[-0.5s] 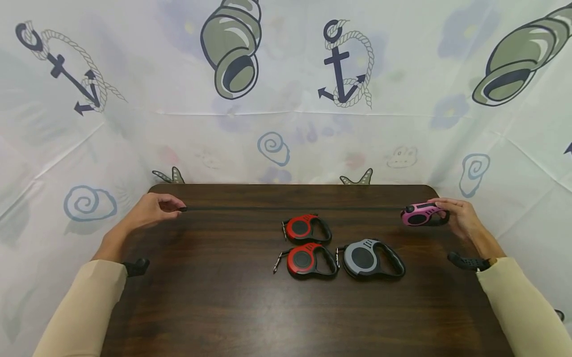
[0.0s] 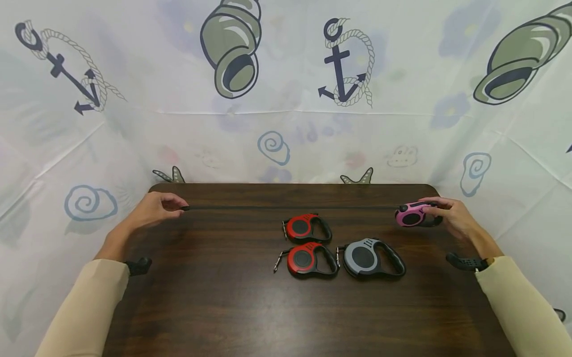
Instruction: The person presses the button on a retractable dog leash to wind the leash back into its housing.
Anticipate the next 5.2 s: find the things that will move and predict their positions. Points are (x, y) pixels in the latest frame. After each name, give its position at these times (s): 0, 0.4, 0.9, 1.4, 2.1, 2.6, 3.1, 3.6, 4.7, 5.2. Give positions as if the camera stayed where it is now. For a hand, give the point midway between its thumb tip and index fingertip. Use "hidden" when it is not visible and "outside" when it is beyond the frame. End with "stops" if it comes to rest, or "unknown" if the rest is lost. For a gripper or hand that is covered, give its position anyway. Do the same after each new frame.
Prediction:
pink retractable dog leash: (416, 214) (414, 214) (408, 213) (399, 212) (391, 212) (384, 212) (379, 211) (373, 211) (366, 211) (361, 212)
left hand: (178, 210) (180, 210) (184, 209) (188, 210) (192, 208) (198, 207) (202, 206) (208, 206) (221, 206) (227, 207)
right hand: (413, 205) (409, 206) (403, 205) (395, 203) (387, 203) (381, 203) (376, 203) (371, 203) (364, 203) (360, 203)

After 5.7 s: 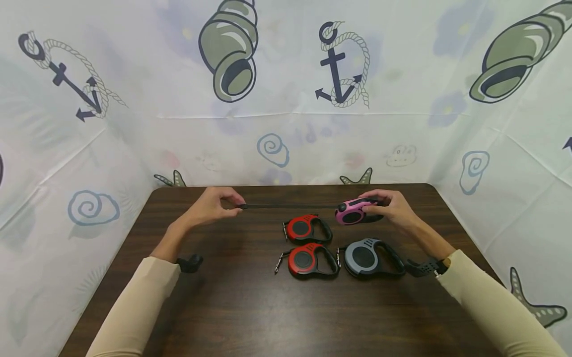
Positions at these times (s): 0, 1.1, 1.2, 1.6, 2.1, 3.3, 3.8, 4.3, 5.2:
pink retractable dog leash: (356, 211) (348, 209) (347, 209) (343, 209) (339, 209) (330, 212) (330, 212) (335, 211) (356, 219)
left hand: (235, 208) (253, 207) (254, 207) (260, 208) (268, 207) (291, 210) (298, 211) (308, 210) (330, 219)
right hand: (355, 203) (345, 201) (345, 201) (341, 200) (336, 200) (326, 203) (327, 204) (333, 201) (351, 207)

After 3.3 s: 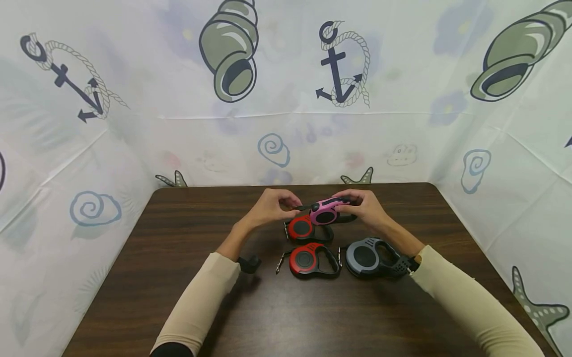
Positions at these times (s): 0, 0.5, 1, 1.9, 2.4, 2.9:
pink retractable dog leash: (331, 211) (330, 211) (336, 211) (357, 219) (357, 221) hidden
left hand: (292, 210) (299, 210) (309, 210) (331, 218) (332, 221) unknown
right hand: (327, 203) (327, 204) (334, 201) (352, 207) (353, 210) unknown

